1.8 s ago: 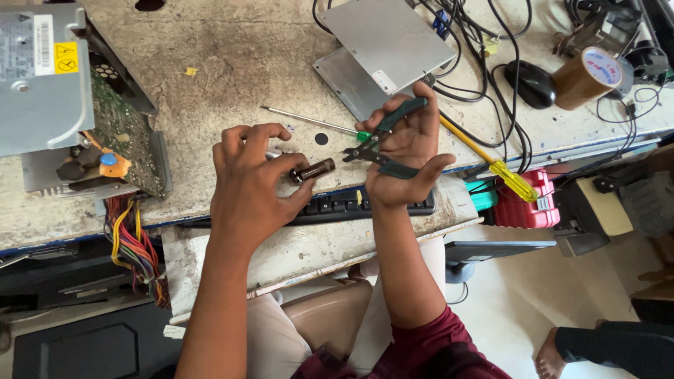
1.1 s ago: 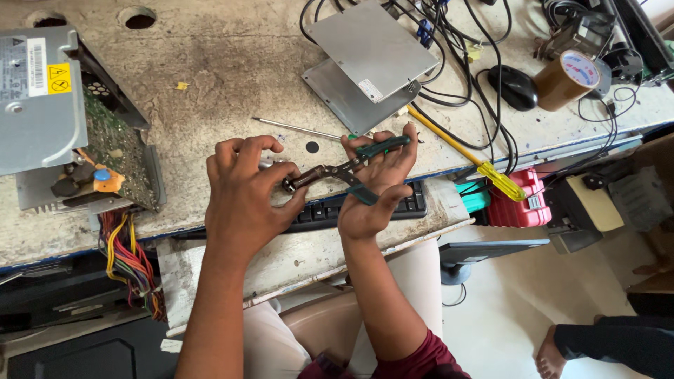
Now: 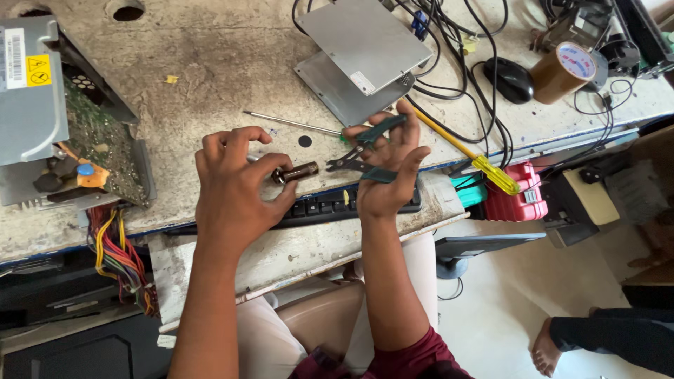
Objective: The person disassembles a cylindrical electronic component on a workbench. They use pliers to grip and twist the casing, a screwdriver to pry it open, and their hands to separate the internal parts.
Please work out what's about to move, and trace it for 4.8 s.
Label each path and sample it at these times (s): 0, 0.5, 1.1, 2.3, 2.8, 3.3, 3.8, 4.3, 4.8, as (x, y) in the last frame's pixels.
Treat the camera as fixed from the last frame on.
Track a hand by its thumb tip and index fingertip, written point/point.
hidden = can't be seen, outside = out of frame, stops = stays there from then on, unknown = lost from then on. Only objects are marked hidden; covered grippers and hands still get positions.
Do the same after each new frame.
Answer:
green-handled cutting pliers: (363, 154) (359, 152) (338, 150) (329, 148) (327, 152) (352, 163) (362, 159) (328, 152) (326, 149)
right hand: (432, 153)/(402, 102) (423, 162)/(391, 89) (404, 146)/(339, 75) (371, 149)/(323, 89) (368, 149)/(320, 108) (409, 115)/(375, 122) (408, 156)/(381, 86) (353, 171)/(328, 89) (364, 135)/(315, 88)

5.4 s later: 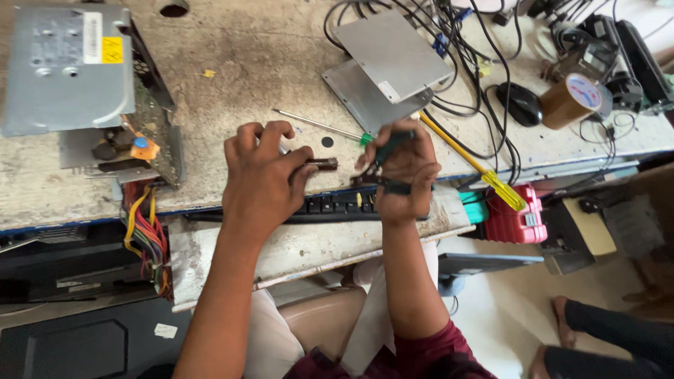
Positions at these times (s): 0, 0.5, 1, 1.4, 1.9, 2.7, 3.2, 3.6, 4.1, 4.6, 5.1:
green-handled cutting pliers: (381, 168) (359, 151) (383, 163) (369, 136) (361, 146) (358, 150) (362, 153) (360, 155) (362, 145) (363, 154) (368, 151)
right hand: (439, 171)/(397, 126) (404, 172)/(368, 96) (442, 181)/(402, 112) (393, 163)/(371, 86) (401, 167)/(382, 78) (398, 163)/(376, 86) (405, 147)/(385, 113) (412, 162)/(385, 90) (387, 136)/(386, 101) (408, 153)/(386, 97) (409, 154)/(400, 102)

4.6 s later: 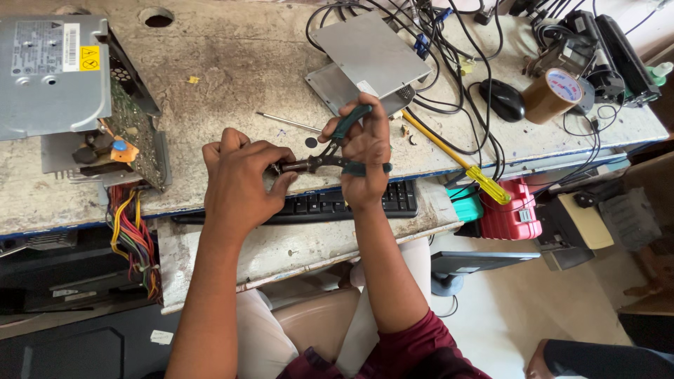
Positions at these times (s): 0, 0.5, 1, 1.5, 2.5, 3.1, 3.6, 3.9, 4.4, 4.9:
green-handled cutting pliers: (341, 151) (346, 148) (342, 152) (351, 147) (338, 144) (337, 141) (339, 135) (306, 123) (283, 121) (283, 121)
brown cylindrical capacitor core: (296, 166) (295, 166) (294, 164) (294, 165) (295, 164) (293, 165) (296, 166) (290, 164) (273, 146) (281, 147)
left hand: (297, 181)/(292, 161) (296, 182)/(291, 162) (296, 181)/(292, 161) (296, 181)/(292, 161) (295, 181)/(292, 161) (297, 181)/(292, 161) (296, 182)/(294, 157) (292, 179)/(287, 147) (279, 158)/(264, 136) (285, 161)/(272, 144)
right hand: (383, 147)/(363, 94) (385, 148)/(377, 99) (378, 152)/(371, 105) (388, 149)/(385, 101) (373, 143)/(364, 90) (372, 135)/(361, 90) (356, 141)/(375, 88) (332, 101)/(318, 92) (310, 112)/(315, 98) (287, 153)/(290, 136)

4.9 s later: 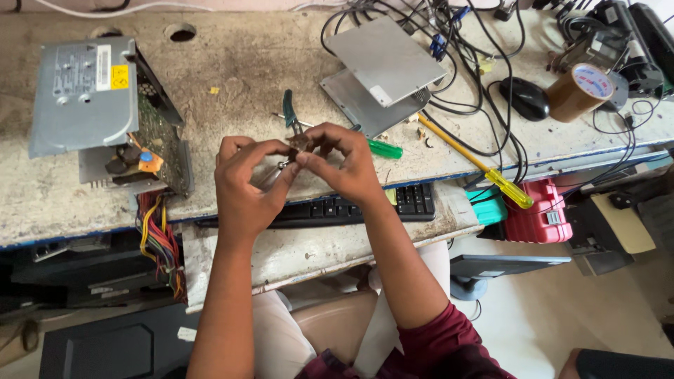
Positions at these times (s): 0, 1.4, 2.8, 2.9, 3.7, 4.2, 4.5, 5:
strip of brown wrapping tape: hidden hidden (288, 140) (291, 140) (301, 149) (293, 147) (290, 148) hidden
left hand: (298, 166)/(286, 150) (287, 144)/(264, 142) (269, 139)/(253, 139) (273, 139)/(259, 133) (294, 157)/(275, 127) (278, 148)/(260, 135) (274, 148)/(258, 137) (306, 160)/(298, 143)
right hand: (301, 159)/(305, 142) (303, 160)/(303, 142) (312, 155)/(310, 131) (314, 155)/(312, 131) (316, 161)/(317, 139) (316, 159)/(317, 139) (316, 159)/(321, 138) (308, 164)/(320, 135)

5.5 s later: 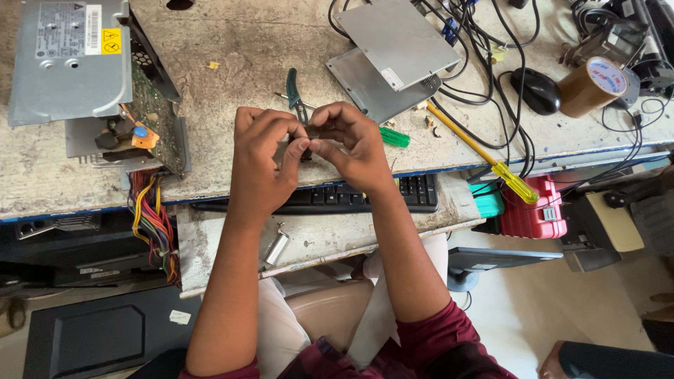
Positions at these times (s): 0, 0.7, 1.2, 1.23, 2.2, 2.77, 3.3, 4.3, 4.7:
brown cylindrical capacitor core: (307, 142) (314, 127) (315, 124) (313, 124) (322, 125) (319, 128) (325, 127) (334, 115) (323, 122)
strip of brown wrapping tape: hidden hidden (310, 145) (309, 145) (302, 127) (298, 137) (306, 133) (306, 156) (315, 156)
left hand: (313, 141)/(301, 139) (313, 148)/(302, 147) (333, 164)/(308, 140) (330, 160)/(308, 138) (294, 129)/(292, 122) (288, 125)/(287, 123) (302, 143)/(299, 107) (309, 163)/(309, 155) (320, 155)/(303, 113)
right hand: (310, 144)/(319, 121) (315, 147)/(328, 131) (318, 148)/(336, 143) (318, 148)/(335, 144) (325, 135)/(325, 100) (325, 130)/(327, 115) (331, 139)/(340, 110) (346, 112)/(348, 108) (340, 124)/(343, 110)

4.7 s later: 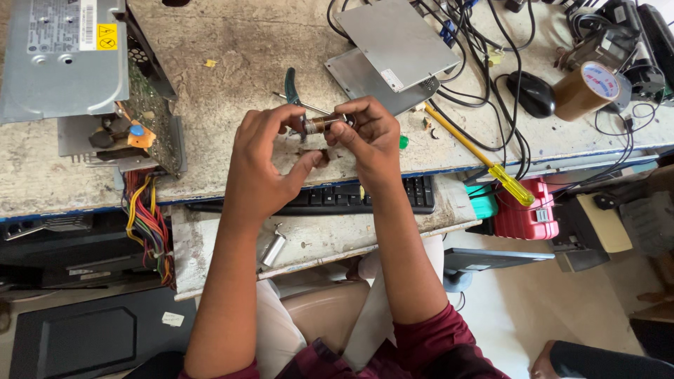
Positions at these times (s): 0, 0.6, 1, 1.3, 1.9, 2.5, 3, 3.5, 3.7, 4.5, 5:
green-handled cutting pliers: (300, 109) (300, 109) (300, 109) (300, 109) (300, 109) (300, 109) (305, 119) (311, 110) (324, 116) (389, 155) (301, 150)
brown cylindrical capacitor core: (321, 123) (314, 131) (308, 141) (303, 134) (311, 142) (278, 125) (278, 132) (278, 136) (278, 137) (293, 151) (268, 128)
left hand: (317, 157)/(302, 114) (309, 140)/(299, 118) (317, 151)/(307, 127) (310, 143)/(298, 118) (308, 141)/(293, 121) (279, 122)/(265, 101) (271, 120)/(262, 101) (268, 123)/(264, 98) (272, 124)/(268, 102) (280, 139)/(286, 121) (257, 117)/(273, 100)
right hand: (337, 126)/(341, 111) (322, 140)/(324, 121) (311, 152)/(307, 129) (310, 156)/(314, 135) (307, 167)/(323, 137) (343, 114)/(339, 100) (328, 134)/(315, 109) (327, 114)/(325, 104) (334, 118)/(336, 113) (351, 141)/(378, 123) (295, 152)/(290, 103)

